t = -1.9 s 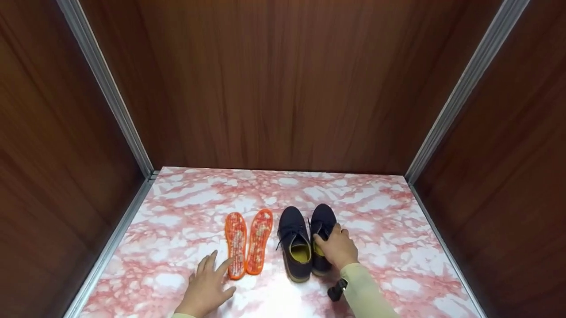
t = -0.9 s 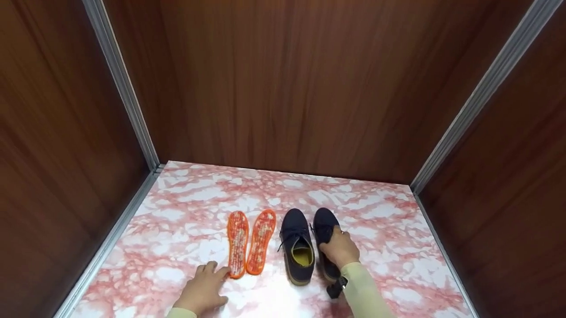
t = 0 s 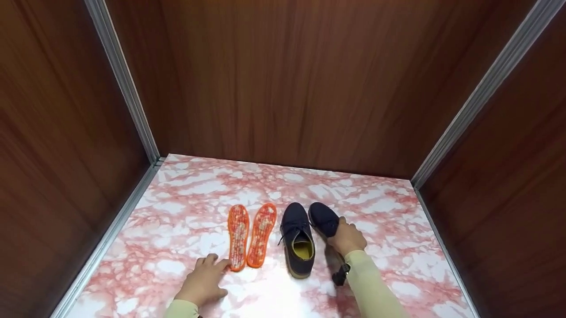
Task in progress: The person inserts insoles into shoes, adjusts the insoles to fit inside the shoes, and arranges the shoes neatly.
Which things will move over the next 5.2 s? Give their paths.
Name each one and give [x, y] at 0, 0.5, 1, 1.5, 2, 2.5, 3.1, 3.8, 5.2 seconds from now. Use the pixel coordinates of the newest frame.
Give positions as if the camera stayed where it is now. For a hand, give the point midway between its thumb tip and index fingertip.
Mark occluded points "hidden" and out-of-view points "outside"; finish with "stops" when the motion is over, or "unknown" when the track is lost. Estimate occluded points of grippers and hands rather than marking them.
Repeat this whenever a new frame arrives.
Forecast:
right hand: [339, 227] [334, 219] [296, 227] [296, 234] [298, 231] [298, 229] [314, 211] [337, 227] [340, 230]

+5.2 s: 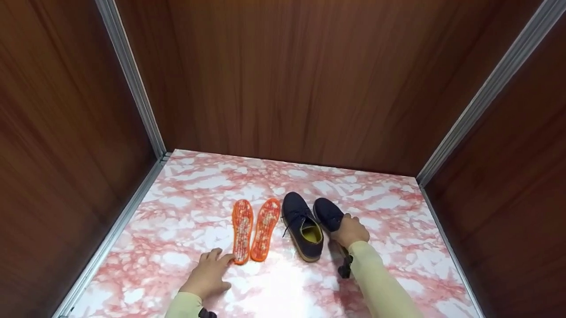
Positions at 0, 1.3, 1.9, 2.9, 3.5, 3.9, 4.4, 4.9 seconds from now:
navy shoe with yellow lining: [333, 220] [339, 212] [338, 209] [338, 209] [336, 208] stops
right hand: [343, 226] [348, 217] [347, 213] [349, 212] [348, 210] [348, 211] [347, 209] [344, 207]

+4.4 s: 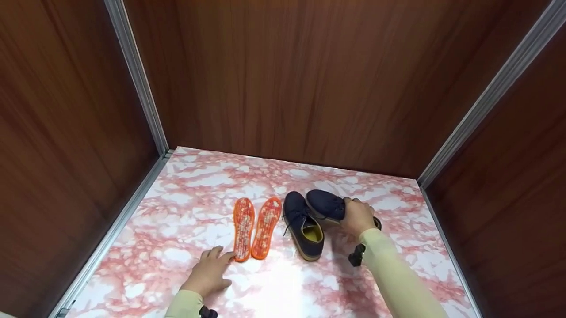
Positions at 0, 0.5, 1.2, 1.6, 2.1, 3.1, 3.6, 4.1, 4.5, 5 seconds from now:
navy shoe with yellow lining: [336, 208] [335, 207] [334, 209] [333, 209] [333, 210] [314, 220] [310, 227] [304, 236] [302, 240] [298, 248]
right hand: [348, 209] [345, 207] [342, 207] [340, 207] [341, 207] [320, 215] [314, 223] [305, 232] [302, 236] [297, 243]

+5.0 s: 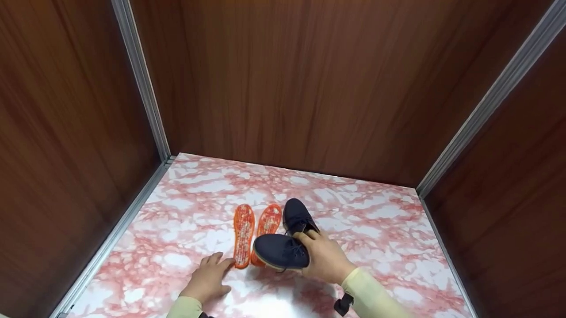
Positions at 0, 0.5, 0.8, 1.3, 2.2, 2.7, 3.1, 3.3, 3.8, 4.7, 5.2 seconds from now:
navy shoe with yellow lining: [298, 254] [294, 260] [294, 259] [293, 263] [291, 270] [291, 273] [291, 274] [291, 276] [289, 276] [283, 274] [283, 274]
right hand: [297, 249] [299, 254] [299, 255] [298, 257] [299, 265] [298, 270] [297, 273] [296, 273] [295, 275] [289, 266] [278, 245]

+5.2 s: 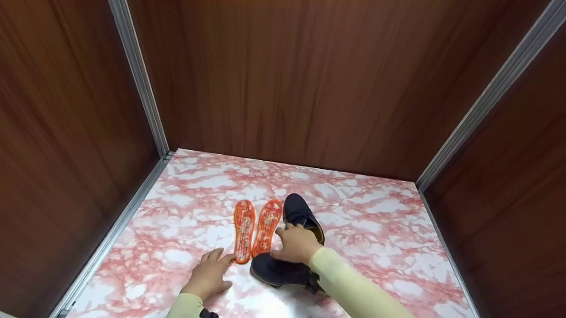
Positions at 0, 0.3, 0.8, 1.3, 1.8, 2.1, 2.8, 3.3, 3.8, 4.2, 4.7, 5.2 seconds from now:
orange patterned insole: [243, 231] [243, 231] [243, 231] [243, 231] [243, 231] [242, 227] [244, 219] [243, 218] [241, 218] stops
right hand: [279, 241] [273, 233] [266, 228] [255, 227] [250, 229] [246, 233] [246, 237] [246, 238] stops

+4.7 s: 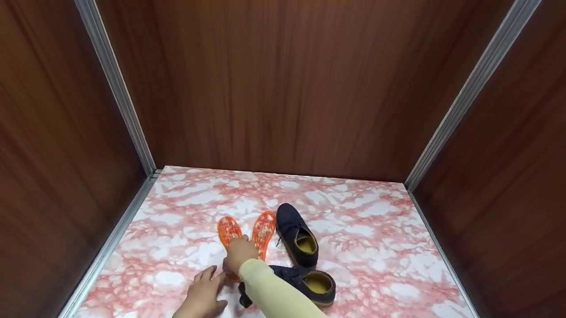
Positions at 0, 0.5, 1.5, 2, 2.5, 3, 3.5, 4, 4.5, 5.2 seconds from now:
navy shoe with yellow lining: [295, 279] [295, 279] [295, 279] [295, 279] [295, 279] [295, 279] [295, 279] [295, 279] [307, 291] [303, 288]
orange patterned insole: [230, 233] [229, 234] [244, 237] [263, 242] [290, 253] [314, 266] [320, 267] [334, 271] [341, 276] [343, 275]
left hand: [232, 286] [231, 287] [231, 292] [232, 292] [233, 293] [233, 292] [233, 292] [250, 279] [274, 276] [277, 280]
right hand: [236, 254] [237, 257] [258, 245] [280, 246] [306, 255] [328, 267] [335, 268] [351, 276] [357, 279] [358, 276]

